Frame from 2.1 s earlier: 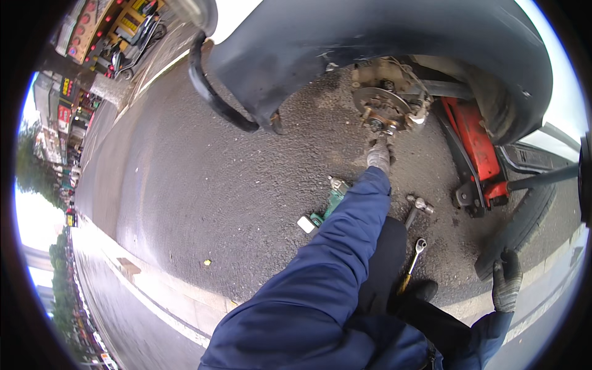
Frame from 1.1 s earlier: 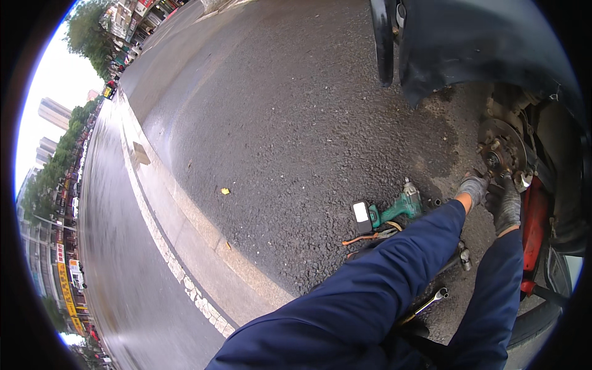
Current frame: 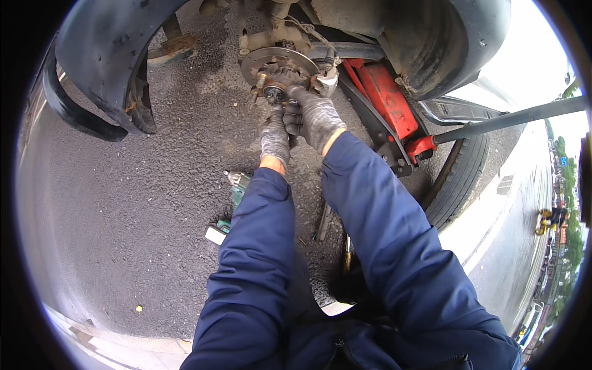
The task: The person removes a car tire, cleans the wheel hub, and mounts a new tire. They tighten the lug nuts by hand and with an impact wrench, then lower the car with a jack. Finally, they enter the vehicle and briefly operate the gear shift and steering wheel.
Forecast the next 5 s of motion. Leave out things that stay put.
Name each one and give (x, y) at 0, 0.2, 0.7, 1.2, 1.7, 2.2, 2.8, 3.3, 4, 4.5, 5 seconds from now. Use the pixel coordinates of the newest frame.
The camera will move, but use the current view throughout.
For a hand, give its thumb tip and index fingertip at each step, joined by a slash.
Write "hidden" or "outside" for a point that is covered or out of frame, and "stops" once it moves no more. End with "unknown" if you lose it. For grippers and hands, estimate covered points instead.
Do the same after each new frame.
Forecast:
wheel hub with brake disc: (278, 76) (278, 76) (278, 76) (278, 77) (277, 77) (276, 77) (279, 75) (281, 76) (284, 77) (291, 70) (284, 68)
chrome lug nut: (292, 103) (291, 103) (284, 88) (284, 88) (284, 88) (284, 88) (284, 88) (284, 88) (284, 88) hidden hidden
left hand: (279, 108)/(287, 113) (279, 107)/(286, 112) (283, 106)/(294, 118) (288, 108)/(294, 118) (298, 106)/(302, 120) (297, 108)/(303, 123) (300, 103)/(308, 118) (306, 103)/(313, 117) (314, 99)/(317, 112) (295, 109)/(304, 111) (286, 114)/(295, 114)
right hand: (292, 93)/(289, 101) (297, 90)/(293, 99) (317, 83)/(322, 87) (322, 53)/(339, 51) (321, 58)/(336, 53) (318, 59)/(332, 52) (317, 58)/(333, 51) (319, 55)/(333, 48) (322, 50)/(333, 42) (282, 87)/(295, 93) (278, 105)/(285, 102)

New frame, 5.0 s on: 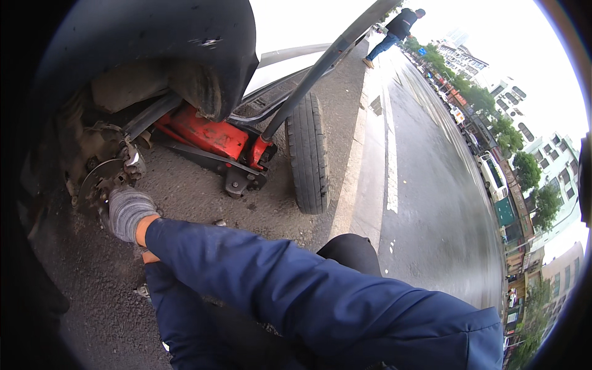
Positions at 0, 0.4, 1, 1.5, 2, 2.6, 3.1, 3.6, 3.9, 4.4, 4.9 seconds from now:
car wheel with tire: (308, 153) (308, 153) (308, 153) (308, 153) (308, 153) (308, 153) (308, 153) (304, 164) (326, 154) (345, 155) (344, 149)
handful of chrome lug nuts: hidden hidden hidden hidden hidden hidden (159, 233) (141, 236) (131, 232) (122, 232) hidden
left hand: (130, 218)/(137, 212) (130, 220)/(137, 212) (129, 223)/(136, 213) (123, 223)/(130, 211) (124, 225)/(127, 212) (151, 214)/(156, 211) (136, 224)/(145, 220) (118, 222)/(131, 221) (107, 212)/(116, 216) (99, 211)/(111, 215) (91, 214)/(108, 215)
right hand: (117, 219)/(121, 211) (115, 216)/(120, 207) (114, 211)/(119, 204) (113, 216)/(119, 204) (108, 207)/(121, 192) (112, 197)/(125, 192) (177, 152)/(194, 133) (289, 133)/(309, 100) (335, 142)/(349, 114) (374, 140)/(390, 126) (368, 132)/(382, 115)

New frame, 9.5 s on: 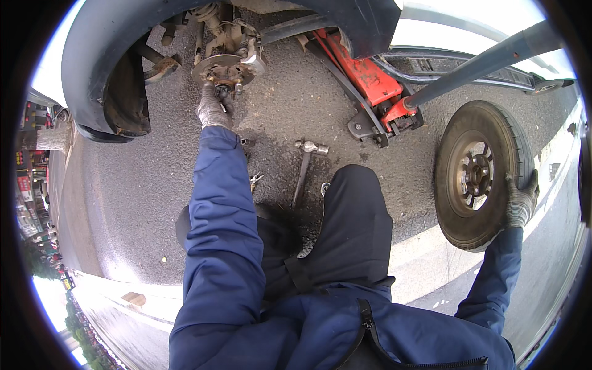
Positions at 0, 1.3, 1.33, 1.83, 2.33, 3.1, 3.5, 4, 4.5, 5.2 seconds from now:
left hand: (201, 87)/(216, 92) (234, 86)/(242, 91) (234, 86)/(243, 91) (234, 84)/(243, 92) (229, 87)/(243, 91) (234, 86)/(244, 92) stops

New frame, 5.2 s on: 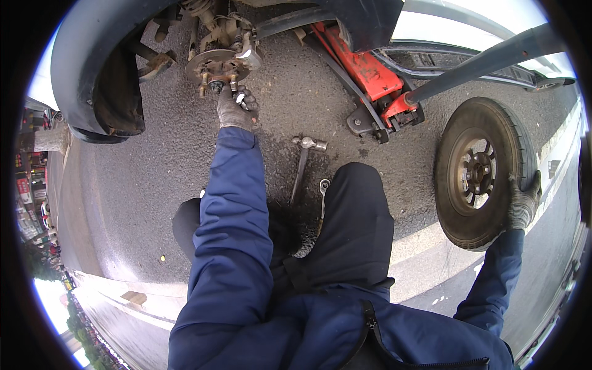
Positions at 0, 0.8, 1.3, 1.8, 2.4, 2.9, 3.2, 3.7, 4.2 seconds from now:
chrome lug nut: (233, 86) (235, 87) (235, 86) (222, 88) (223, 89) (221, 87) (220, 86) (222, 89) (223, 90)
handful of chrome lug nuts: (240, 100) (241, 100) (243, 100) (229, 102) stops
left hand: (225, 84)/(240, 88) (226, 83)/(241, 88) (228, 83)/(239, 87) (219, 83)/(229, 88) stops

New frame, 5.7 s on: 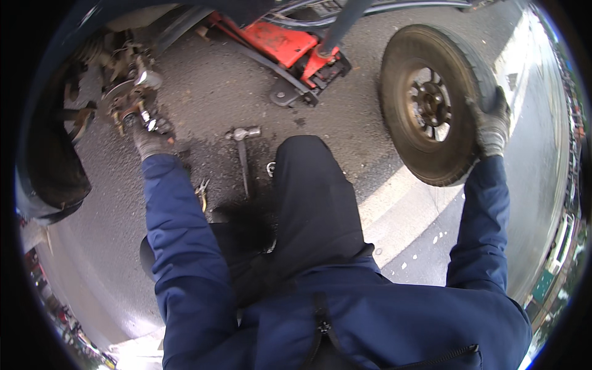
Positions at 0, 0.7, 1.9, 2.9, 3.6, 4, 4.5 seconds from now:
car wheel with tire: (435, 104) (441, 106) (394, 112) (362, 122) (351, 129) (297, 105) (171, 104)
handful of chrome lug nuts: (155, 125) (217, 124) (322, 150) hidden hidden hidden hidden
left hand: (136, 114)/(150, 111) (205, 112)/(217, 112) (319, 129)/(323, 137) (250, 101)/(252, 106) (250, 105)/(256, 104) (192, 113)/(202, 110) (102, 151)/(108, 143)
right hand: (470, 98)/(500, 88) (485, 89)/(507, 83) (465, 62)/(464, 56) (449, 128)/(431, 126) (440, 148)/(421, 142) (426, 124)/(402, 117) (287, 71)/(263, 74)

